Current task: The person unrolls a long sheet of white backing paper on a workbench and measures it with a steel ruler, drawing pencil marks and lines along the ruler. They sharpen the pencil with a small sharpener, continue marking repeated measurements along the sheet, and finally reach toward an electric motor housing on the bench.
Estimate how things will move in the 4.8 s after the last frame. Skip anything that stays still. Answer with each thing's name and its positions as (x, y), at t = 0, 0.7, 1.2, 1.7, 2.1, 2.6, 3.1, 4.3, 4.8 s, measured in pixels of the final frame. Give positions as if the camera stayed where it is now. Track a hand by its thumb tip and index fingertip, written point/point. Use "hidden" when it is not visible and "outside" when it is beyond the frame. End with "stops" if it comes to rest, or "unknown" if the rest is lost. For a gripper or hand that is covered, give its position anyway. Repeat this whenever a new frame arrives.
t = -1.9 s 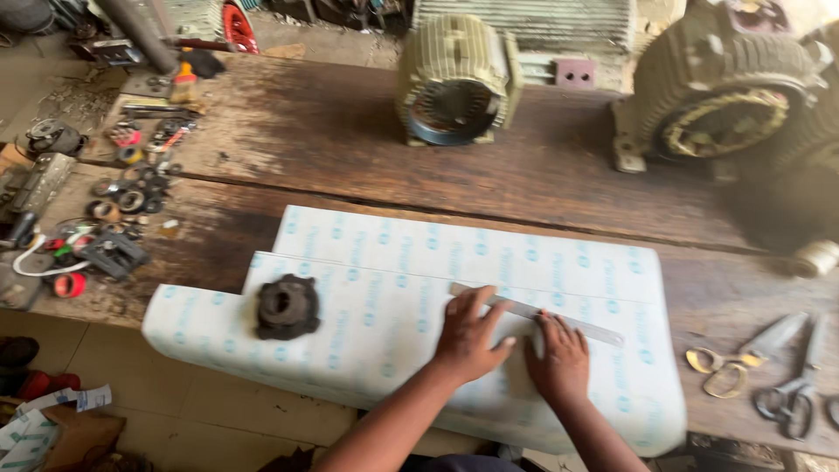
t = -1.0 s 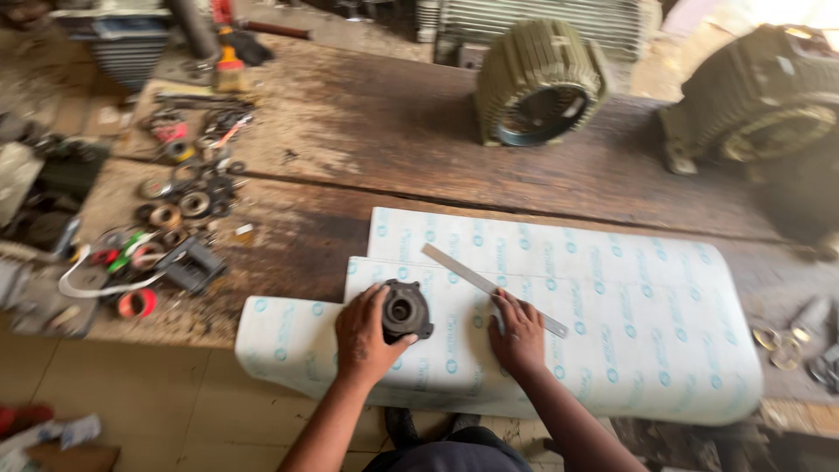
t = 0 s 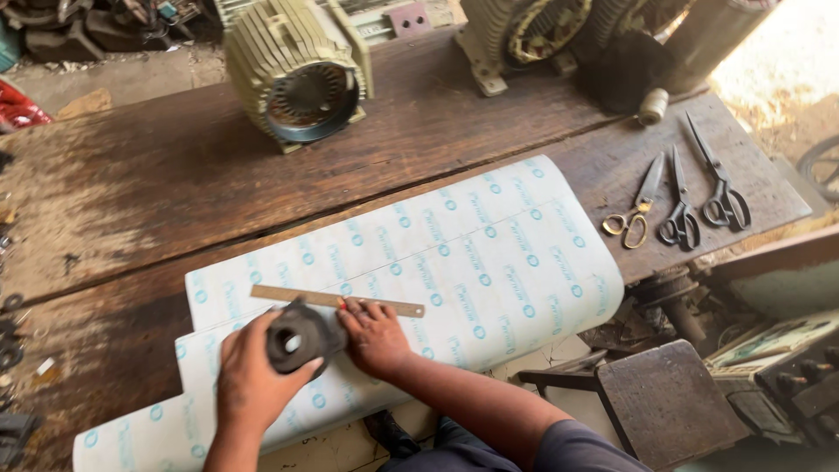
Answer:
black cast metal flanged housing: (302, 338) (594, 272) (583, 269) stops
steel ruler: (337, 300) (343, 298) (344, 300) (235, 322) (232, 333) (218, 339) (217, 339) (219, 341) (206, 341)
short red pencil: hidden hidden hidden hidden (256, 323) (250, 270) (216, 275) (221, 269) (203, 344)
left hand: (322, 365)/(284, 312) (598, 303)/(596, 244) (317, 325)/(297, 307) (253, 343)/(237, 310) (240, 338)/(219, 293) (227, 346)/(217, 297) (222, 351)/(207, 290) (226, 351)/(214, 291) (58, 449)/(29, 444)
right hand: (348, 335)/(342, 305) (346, 342)/(338, 302) (351, 340)/(348, 303) (263, 375)/(253, 340) (257, 339)/(246, 319) (245, 268)/(245, 266) (221, 277)/(213, 272) (219, 269)/(222, 262) (212, 347)/(214, 339)

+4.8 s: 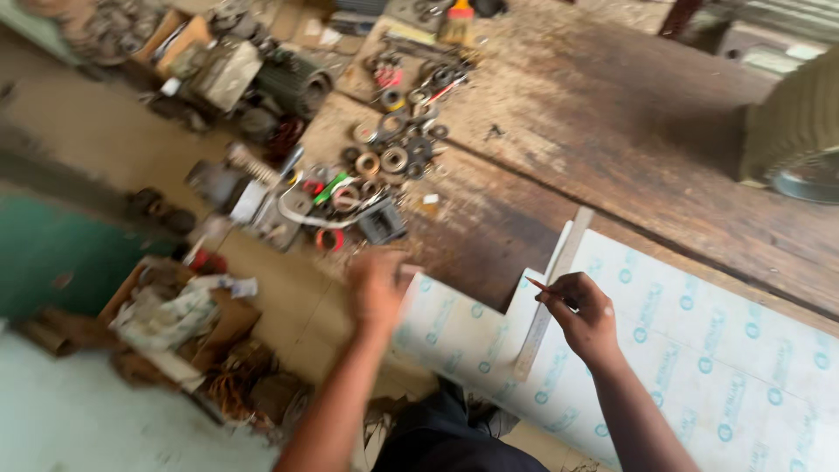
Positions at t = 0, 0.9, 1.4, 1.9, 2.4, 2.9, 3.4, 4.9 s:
short red pencil: (541, 287) (432, 287) (447, 287) (504, 346) (612, 437) outside outside (581, 432)
small red pencil sharpener: (312, 186) hidden hidden (460, 326) (559, 411) (604, 470) outside hidden
left hand: (410, 272)/(403, 254) (322, 193)/(316, 156) (335, 201)/(339, 177) (450, 317)/(462, 304) (567, 433)/(565, 406) outside/(609, 467) outside/(624, 471) (327, 371)/(323, 350)
right hand: (548, 297)/(553, 292) (431, 294)/(434, 284) (452, 298)/(450, 289) (517, 362)/(516, 349) (629, 450)/(638, 447) outside outside (604, 434)/(589, 452)

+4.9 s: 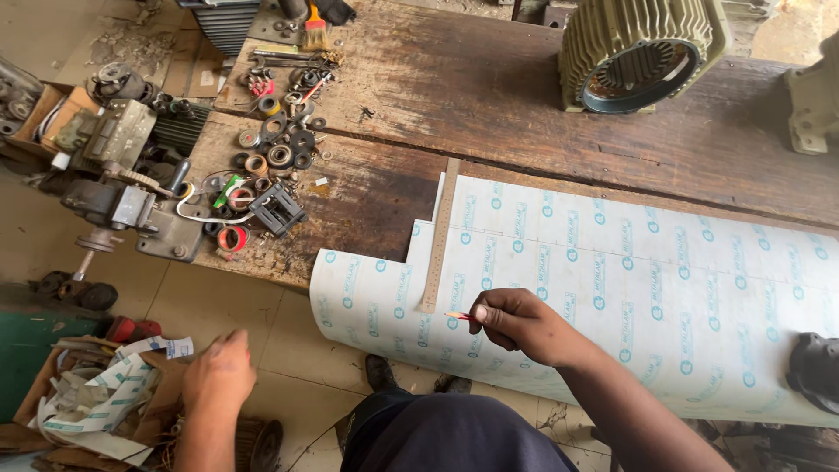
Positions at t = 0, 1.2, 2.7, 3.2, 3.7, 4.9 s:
short red pencil: (463, 316) (483, 341) (452, 323) (408, 284) (378, 264) (512, 231)
small red pencil sharpener: hidden (451, 342) (414, 333) (231, 310) (213, 199) (214, 195)
left hand: (255, 359)/(248, 341) (464, 358)/(455, 333) (424, 338)/(421, 320) (250, 308)/(244, 305) (229, 206)/(207, 183) (438, 245)/(450, 198)
right hand: (477, 309)/(476, 333) (478, 355)/(483, 332) (464, 307)/(463, 335) (417, 278)/(415, 294) (380, 263)/(382, 270) (513, 221)/(515, 221)

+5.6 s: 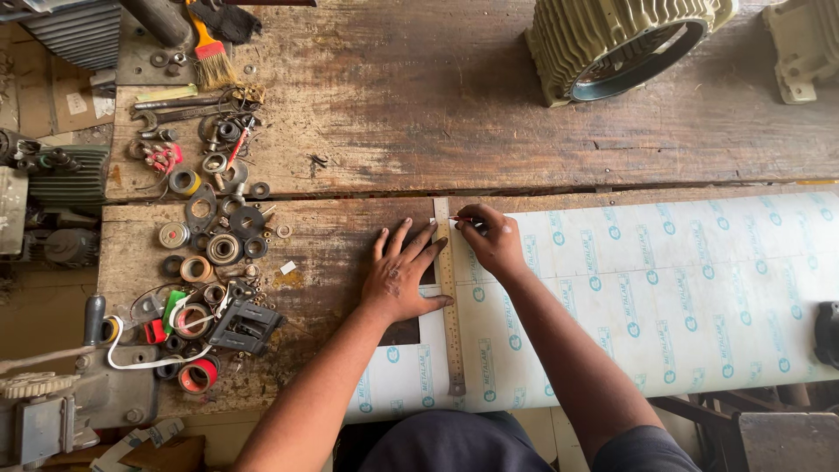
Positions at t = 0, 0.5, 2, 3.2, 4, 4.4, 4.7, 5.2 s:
steel ruler: (448, 296) (449, 296) (449, 294) (466, 291) (466, 291) (466, 290) (467, 289) (474, 290)
short red pencil: (461, 220) (464, 223) (466, 254) (485, 221) (480, 224) (480, 239) (485, 271) (509, 236)
left hand: (448, 305)/(443, 240) (447, 304)/(440, 240) (447, 307)/(442, 241) (466, 301)/(458, 237) (465, 302)/(458, 236) (463, 303)/(460, 237) (466, 303)/(460, 236) (472, 303)/(465, 237)
right hand: (460, 220)/(460, 208) (460, 222)/(460, 210) (462, 254)/(463, 250) (482, 220)/(481, 208) (475, 225)/(475, 215) (478, 242)/(479, 236) (483, 271)/(482, 265) (506, 235)/(501, 230)

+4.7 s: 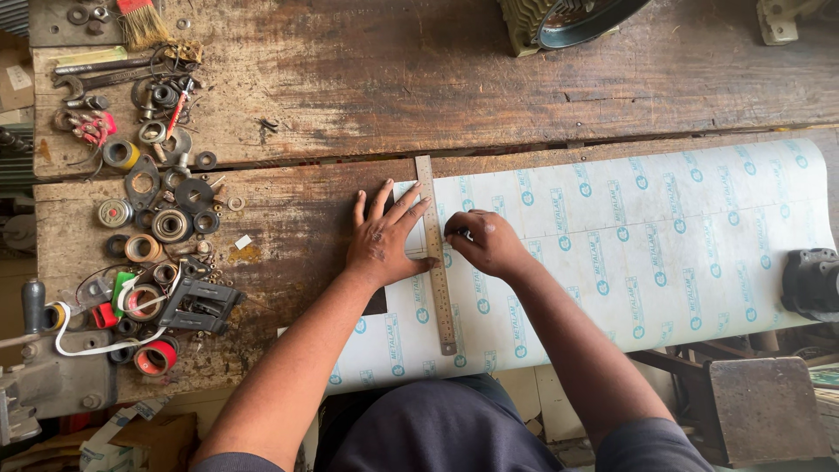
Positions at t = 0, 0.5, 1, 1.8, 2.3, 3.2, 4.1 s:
steel ruler: (435, 256) (443, 256) (455, 253) (455, 253) (454, 252) (473, 253) (472, 251)
short red pencil: (452, 236) (476, 198) (470, 182) (465, 183) (465, 186) (501, 187) (486, 180)
left hand: (436, 270)/(426, 201) (442, 269)/(433, 202) (452, 266)/(445, 198) (454, 268)/(443, 197) (454, 268)/(445, 196) (472, 265)/(464, 196) (473, 263)/(461, 195)
right hand: (450, 236)/(449, 230) (473, 197)/(468, 193) (467, 180)/(466, 170) (464, 186)/(462, 176) (464, 193)/(464, 186) (500, 187)/(499, 178) (485, 183)/(484, 175)

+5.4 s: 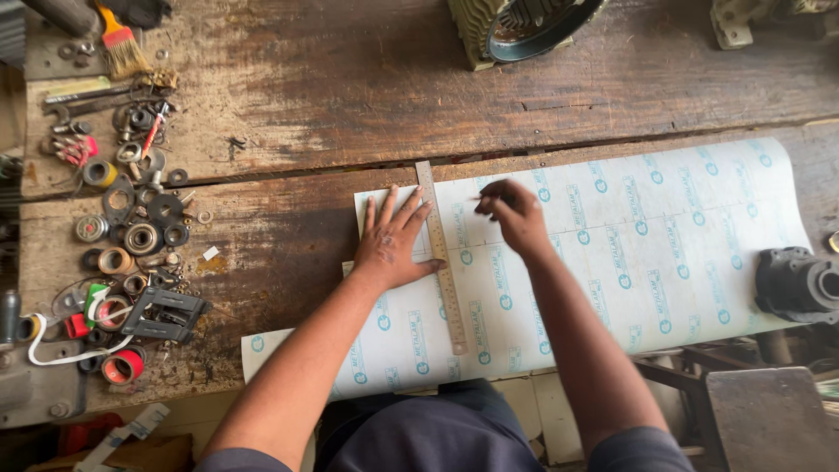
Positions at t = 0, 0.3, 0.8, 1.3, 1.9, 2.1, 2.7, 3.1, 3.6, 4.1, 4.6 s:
steel ruler: (442, 258) (455, 256) (455, 255) (454, 256) (457, 255) (457, 255) (459, 253) (476, 252) stops
short red pencil: (484, 198) (472, 183) (470, 183) (465, 183) (465, 187) (466, 203) (499, 216) (504, 192) (488, 179) (484, 183) (493, 229)
left hand: (444, 271)/(430, 201) (456, 266)/(443, 199) (458, 270)/(443, 201) (460, 272)/(442, 201) (459, 272)/(445, 201) (461, 272)/(446, 202) (461, 267)/(446, 198) (474, 263)/(464, 196) (476, 266)/(463, 199) stops
right hand: (479, 197)/(473, 192) (467, 183)/(465, 172) (466, 185)/(462, 176) (464, 186)/(460, 177) (463, 189)/(459, 180) (465, 205)/(462, 199) (497, 222)/(491, 216) (498, 192)/(496, 182) (484, 183)/(481, 172) (483, 186)/(479, 177) (490, 229)/(488, 227)

